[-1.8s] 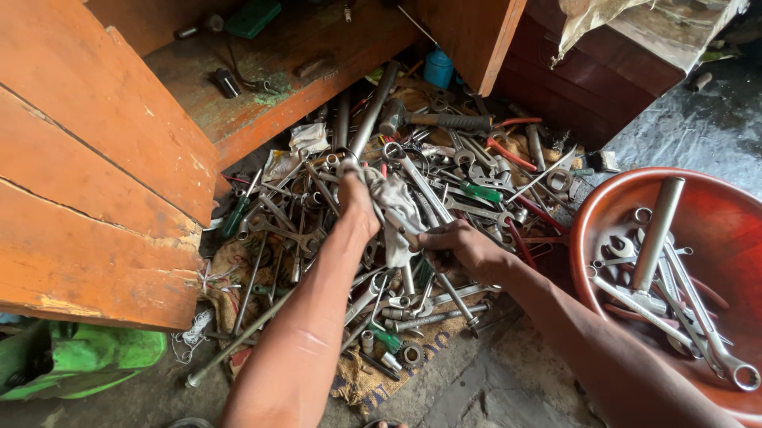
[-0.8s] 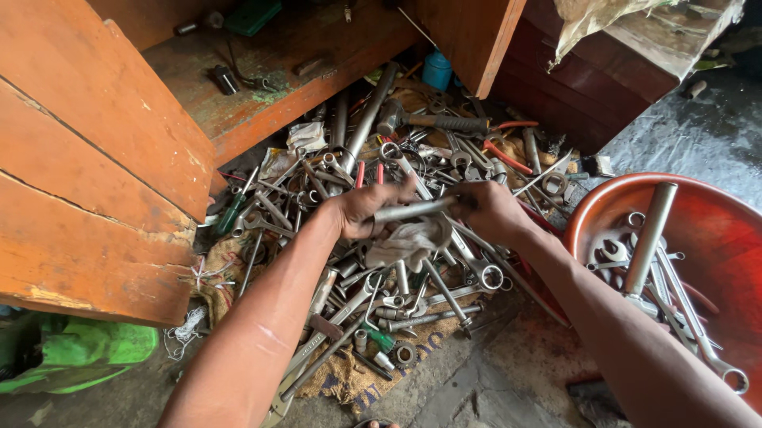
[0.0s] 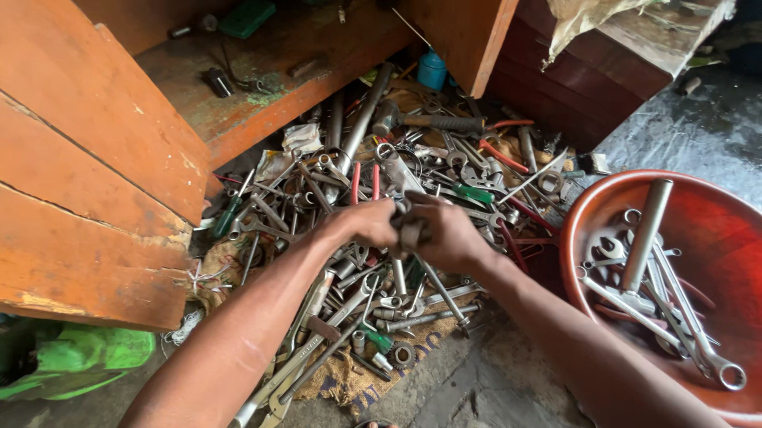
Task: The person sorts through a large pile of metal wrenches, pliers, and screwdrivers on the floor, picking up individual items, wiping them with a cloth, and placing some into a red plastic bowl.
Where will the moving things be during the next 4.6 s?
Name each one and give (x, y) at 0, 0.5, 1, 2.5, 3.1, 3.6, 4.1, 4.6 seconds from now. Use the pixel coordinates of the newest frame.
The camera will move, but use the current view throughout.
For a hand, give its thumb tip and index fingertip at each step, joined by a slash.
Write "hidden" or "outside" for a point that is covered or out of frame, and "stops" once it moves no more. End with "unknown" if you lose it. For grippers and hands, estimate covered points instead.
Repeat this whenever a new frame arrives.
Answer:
dirty white cloth: (411, 232) (446, 260) (453, 209) (439, 220) (430, 220) (421, 226) (428, 229) (429, 226)
steel socket extension bar: (399, 214) (394, 214) (390, 215) (368, 187) (380, 185) (396, 186) (398, 177) (375, 183)
left hand: (397, 250)/(395, 242) (412, 210)/(399, 217) (416, 202)/(409, 212) (377, 176)/(386, 179) (393, 177)/(398, 173) (407, 182)/(410, 185) (413, 176)/(416, 181) (386, 172)/(387, 181)
right hand: (413, 234)/(407, 210) (435, 229)/(430, 220) (464, 199)/(465, 170) (470, 198)/(457, 180) (455, 186)/(450, 175) (429, 197)/(426, 182) (439, 187)/(434, 178) (455, 205)/(439, 196)

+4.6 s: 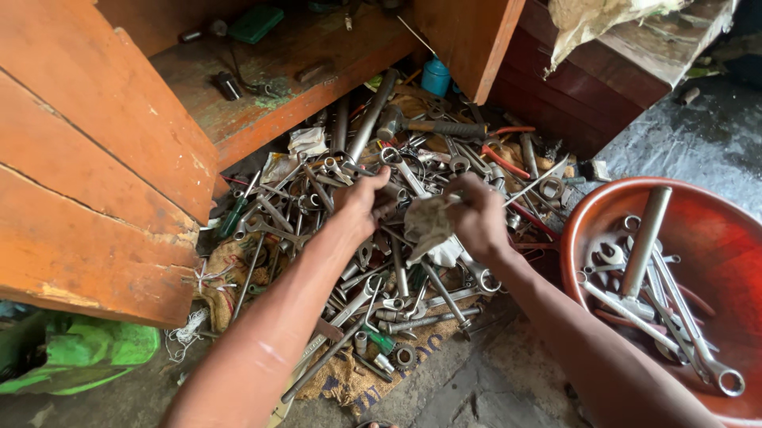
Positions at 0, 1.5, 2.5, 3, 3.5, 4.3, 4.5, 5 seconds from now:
dirty white cloth: (432, 226) (446, 241) (336, 237) (271, 230) (353, 203) (378, 225) (380, 226) (370, 223)
steel socket extension bar: (379, 183) hidden (594, 271) stops
red-handled combination pliers: (370, 189) (370, 189) (370, 189) (358, 211) (410, 187) (415, 196) stops
left hand: (390, 172)/(390, 181) (426, 201)/(434, 217) (310, 196)/(328, 199) (247, 195)/(272, 193) (350, 192)/(364, 185) (375, 198)/(368, 202) (378, 199)/(369, 209) (360, 188)/(364, 198)
right hand: (458, 205)/(442, 196) (443, 203)/(425, 182) (376, 161)/(374, 160) (388, 218)/(371, 203) (455, 196)/(442, 186) (453, 196)/(438, 190) (448, 200)/(438, 196) (447, 186)/(440, 187)

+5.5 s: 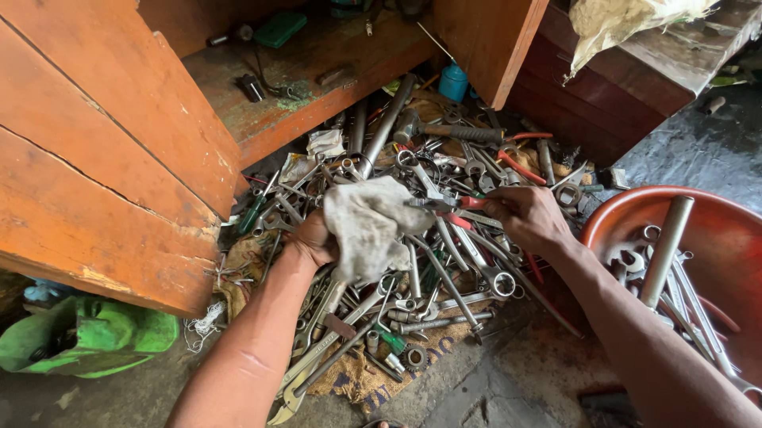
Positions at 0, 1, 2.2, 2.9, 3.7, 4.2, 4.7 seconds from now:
dirty white cloth: (371, 226) (405, 224) (404, 220) (404, 227) (385, 211) (399, 224) (402, 236)
left hand: (349, 199)/(371, 200) (394, 205)/(394, 210) (400, 204)/(392, 209) (404, 207)/(400, 209) (377, 173)/(386, 186) (390, 208)/(386, 208) (403, 202)/(401, 218)
right hand: (489, 206)/(483, 200) (486, 199)/(475, 203) (500, 194)/(489, 201) (496, 201)/(480, 201) (488, 211)/(479, 212) (486, 211)/(485, 219) (479, 210)/(487, 223)

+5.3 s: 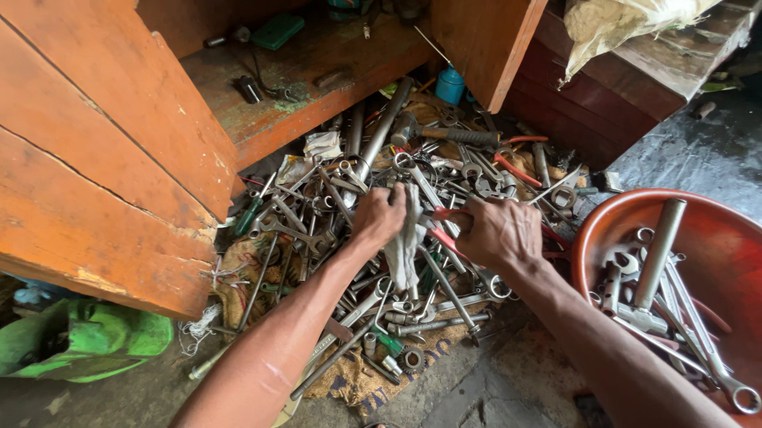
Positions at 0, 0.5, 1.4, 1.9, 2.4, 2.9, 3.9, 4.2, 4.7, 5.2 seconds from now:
dirty white cloth: (405, 240) (399, 232) (416, 246) (427, 236) (429, 267) (418, 268) (441, 216) (427, 239) (412, 248) (423, 286)
red-handled combination pliers: (433, 224) (435, 214) (445, 171) (442, 181) (436, 191) (437, 191) (431, 187) (430, 191) (465, 171) (487, 167)
left hand: (399, 186)/(396, 215) (395, 209)/(399, 202) (443, 188)/(442, 204) (429, 173)/(450, 197) (435, 217)/(417, 203) (437, 218)/(427, 215) (439, 189)/(442, 202) (435, 195)/(437, 206) (438, 197)/(440, 201) (431, 220)/(432, 227)
right hand: (435, 221)/(474, 234) (459, 215)/(470, 230) (470, 187)/(458, 208) (468, 209)/(463, 218) (460, 206)/(461, 223) (466, 196)/(457, 218) (435, 235)/(432, 228) (451, 215)/(455, 211) (468, 187)/(461, 214) (498, 189)/(488, 209)

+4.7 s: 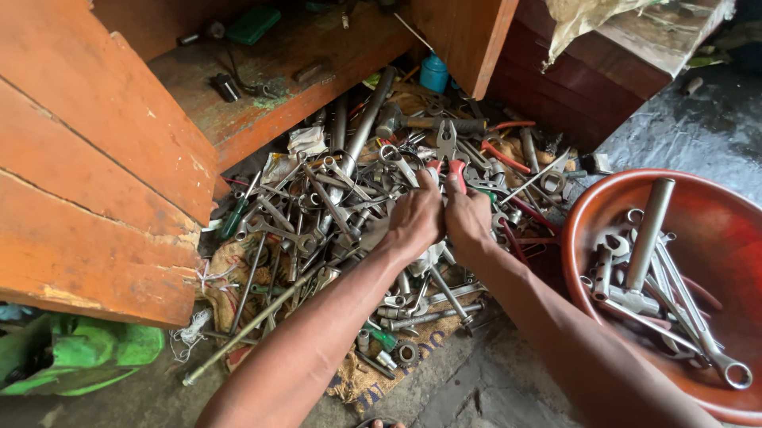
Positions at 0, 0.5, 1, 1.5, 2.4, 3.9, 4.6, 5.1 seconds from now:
dirty white cloth: (399, 244) (411, 281) (365, 178) (375, 204) (370, 189) (380, 209) (378, 226) (415, 239)
red-handled combination pliers: (446, 164) (469, 159) (636, 284) stops
open-ended steel wrench: hidden hidden hidden hidden hidden (417, 222) (443, 200) (469, 191)
left hand: (423, 191)/(425, 195) (417, 215)/(418, 222) (348, 156)/(368, 162) (353, 167)/(398, 190) (347, 146)/(377, 153) (373, 180)/(381, 186) (376, 225)/(384, 228) (414, 240)/(412, 247)
right hand: (451, 180)/(446, 208) (483, 180)/(474, 201) (605, 181)/(595, 191) (475, 189)/(478, 177) (459, 174)/(465, 177) (452, 247)/(445, 239) (484, 182)/(475, 186) (471, 170)/(460, 179)

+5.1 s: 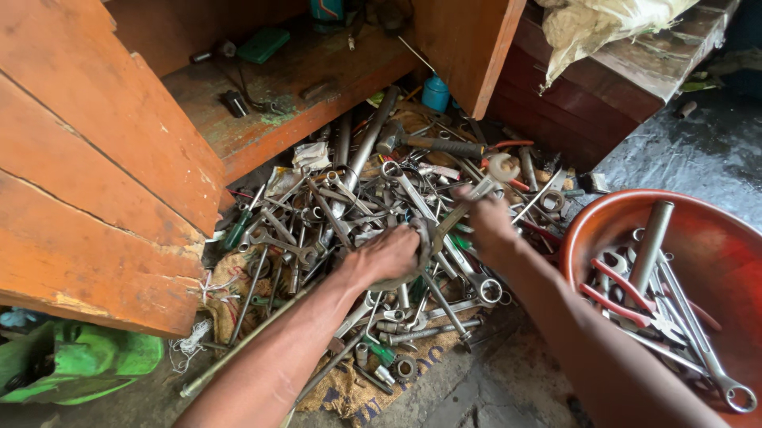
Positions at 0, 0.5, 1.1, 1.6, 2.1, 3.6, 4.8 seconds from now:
dirty white cloth: (411, 252) (377, 216) (399, 242) (396, 245) (364, 214) (254, 235) (290, 215)
open-ended steel wrench: (464, 206) (449, 202) (419, 227) (421, 227) (533, 197) (605, 274) hidden
slim ring spanner: (331, 214) (331, 214) (331, 214) (331, 214) (331, 214) (331, 214) (349, 154)
left hand: (410, 253)/(408, 260) (377, 193)/(384, 202) (390, 223)/(394, 223) (391, 227)/(395, 220) (350, 189)/(368, 188) (214, 207)/(247, 199) (281, 182)/(300, 188)
right hand: (466, 185)/(455, 194) (449, 214)/(439, 221) (431, 238)/(437, 244) (440, 238)/(441, 241) (513, 230)/(505, 222) (359, 216)/(367, 219) (350, 126)/(353, 130)

